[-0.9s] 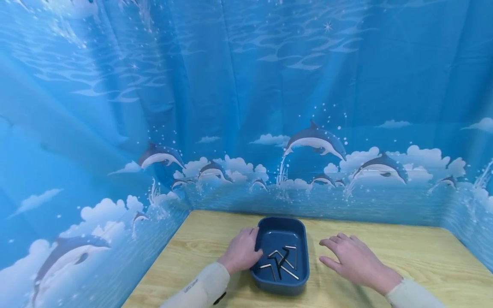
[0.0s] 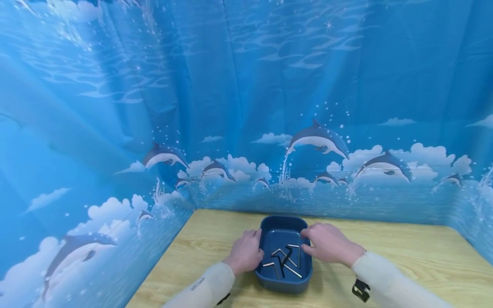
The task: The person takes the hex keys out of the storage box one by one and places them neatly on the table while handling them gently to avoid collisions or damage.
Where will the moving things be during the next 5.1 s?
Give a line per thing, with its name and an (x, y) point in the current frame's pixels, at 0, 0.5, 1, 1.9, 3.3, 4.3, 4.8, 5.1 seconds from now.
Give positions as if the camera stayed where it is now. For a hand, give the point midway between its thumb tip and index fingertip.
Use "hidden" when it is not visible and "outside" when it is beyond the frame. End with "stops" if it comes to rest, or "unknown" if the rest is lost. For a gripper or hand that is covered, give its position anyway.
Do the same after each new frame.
black hex key: (287, 257) (287, 257) (287, 257) (286, 257) (290, 251) (327, 259) (330, 266) (329, 266)
right hand: (301, 244) (291, 244) (288, 245) (288, 244) (289, 233) (329, 244) (331, 253) (328, 253)

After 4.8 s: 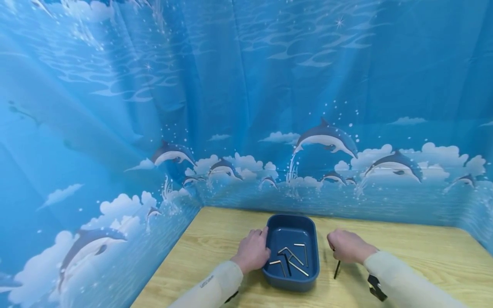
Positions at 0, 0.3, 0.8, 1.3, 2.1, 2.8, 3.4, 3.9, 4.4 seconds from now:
black hex key: (337, 265) (336, 265) (333, 265) (334, 265) (329, 259) (329, 255) stops
right hand: (339, 252) (335, 253) (332, 254) (333, 252) (329, 248) (327, 240) (300, 235) (287, 238) (283, 243)

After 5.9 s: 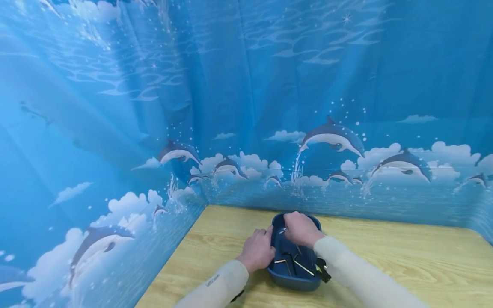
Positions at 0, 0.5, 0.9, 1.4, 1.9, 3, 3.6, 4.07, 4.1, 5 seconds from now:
silver hex key: (295, 242) (303, 239) (321, 236) (341, 243) (348, 256) (349, 259) stops
right hand: (287, 231) (299, 226) (319, 226) (339, 235) (347, 245) (347, 251) (345, 248) (325, 235) (324, 234) (302, 235)

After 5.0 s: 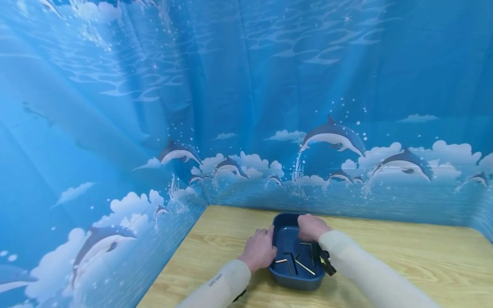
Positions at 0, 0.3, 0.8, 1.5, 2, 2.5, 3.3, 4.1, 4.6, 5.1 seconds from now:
silver hex key: (312, 251) (312, 251) hidden hidden (307, 253) (307, 252) (318, 249) (344, 252) (358, 259) (362, 262)
right hand: (303, 235) (302, 236) (303, 240) (303, 241) (299, 238) (298, 236) (313, 238) (341, 242) (354, 247) (360, 250)

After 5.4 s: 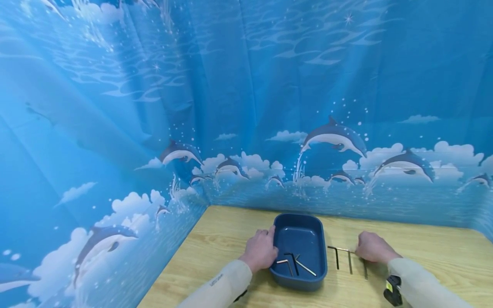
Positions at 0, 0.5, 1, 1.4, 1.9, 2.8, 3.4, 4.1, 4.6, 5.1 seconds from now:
right hand: (362, 252) (362, 255) (361, 253) (358, 252) (341, 241) (300, 240) (292, 243) (287, 248) stops

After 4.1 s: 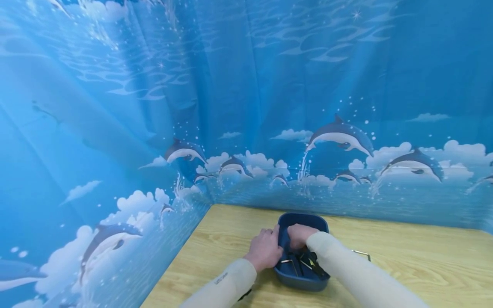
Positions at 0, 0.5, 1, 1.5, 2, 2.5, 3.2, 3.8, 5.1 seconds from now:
black hex key: (298, 263) (298, 263) (298, 262) (301, 259) (308, 254) (317, 247) (357, 247) (380, 262) (382, 267)
right hand: (291, 247) (290, 248) (288, 247) (291, 240) (298, 239) (313, 234) (354, 234) (377, 249) (378, 257)

